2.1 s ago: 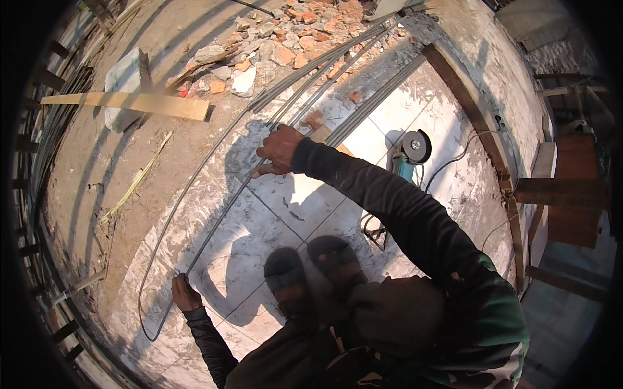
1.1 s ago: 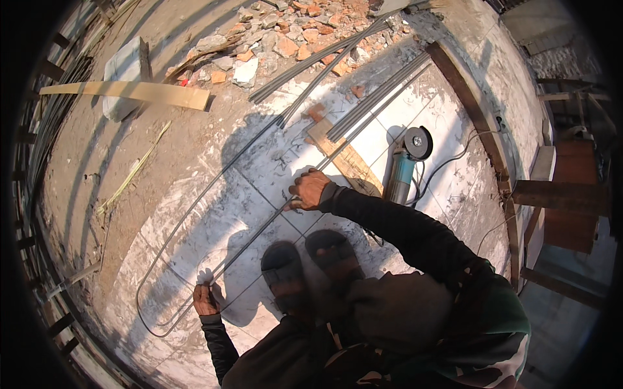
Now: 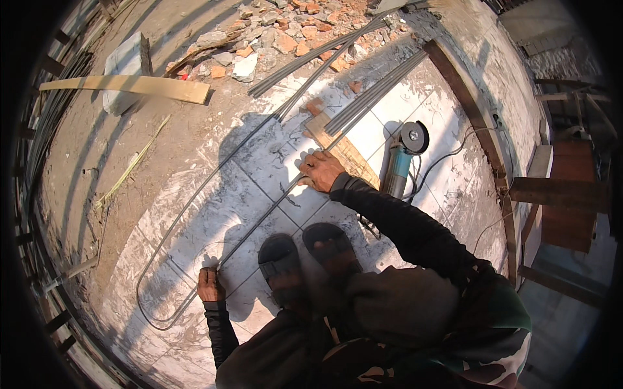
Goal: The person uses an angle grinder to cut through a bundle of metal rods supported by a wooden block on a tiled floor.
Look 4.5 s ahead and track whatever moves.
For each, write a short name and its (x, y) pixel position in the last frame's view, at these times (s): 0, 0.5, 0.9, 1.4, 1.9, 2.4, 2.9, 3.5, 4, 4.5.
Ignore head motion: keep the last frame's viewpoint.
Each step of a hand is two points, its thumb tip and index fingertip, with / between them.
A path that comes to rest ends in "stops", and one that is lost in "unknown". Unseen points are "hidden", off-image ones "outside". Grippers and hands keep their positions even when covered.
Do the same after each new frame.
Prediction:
U-bent metal rod bundle: (247, 234) (248, 232) (248, 231) (253, 225) stops
teal angle grinder: (400, 161) (400, 161) (400, 161) (400, 164) (402, 163) (400, 162) (349, 174) (346, 178) (348, 178) (356, 174)
left hand: (213, 275)/(215, 263) (216, 270)/(215, 261) (221, 266)/(217, 254) (240, 242)/(242, 229) (236, 240)/(240, 229) (257, 234)/(250, 216) (370, 234)/(346, 199) (367, 249)/(356, 217) (370, 245)/(365, 215) (375, 241)/(370, 205)
right hand: (301, 186)/(301, 167) (302, 181)/(303, 165) (341, 169)/(352, 162) (391, 160)/(402, 163) (392, 161)/(402, 162) (391, 164)/(391, 161) (338, 183)/(350, 167) (372, 162)/(339, 169) (377, 160)/(340, 173) (383, 156)/(349, 170)

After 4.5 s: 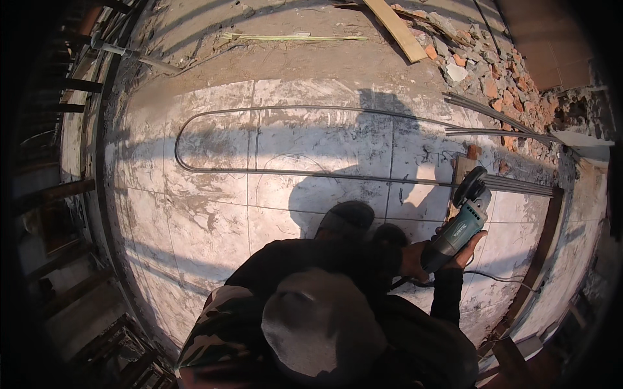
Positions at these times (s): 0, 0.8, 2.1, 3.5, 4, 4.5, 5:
U-bent metal rod bundle: (302, 173) (328, 173) stops
teal angle grinder: (461, 224) (486, 216) stops
left hand: (421, 279)/(441, 252) (399, 201)/(397, 185) (381, 182)/(375, 176) stops
right hand: (486, 230)/(458, 215) (476, 222)/(495, 200) (475, 225)/(488, 195) (476, 223)/(490, 196) (476, 222)/(489, 192) (476, 223)/(490, 194) (476, 226)/(489, 197)

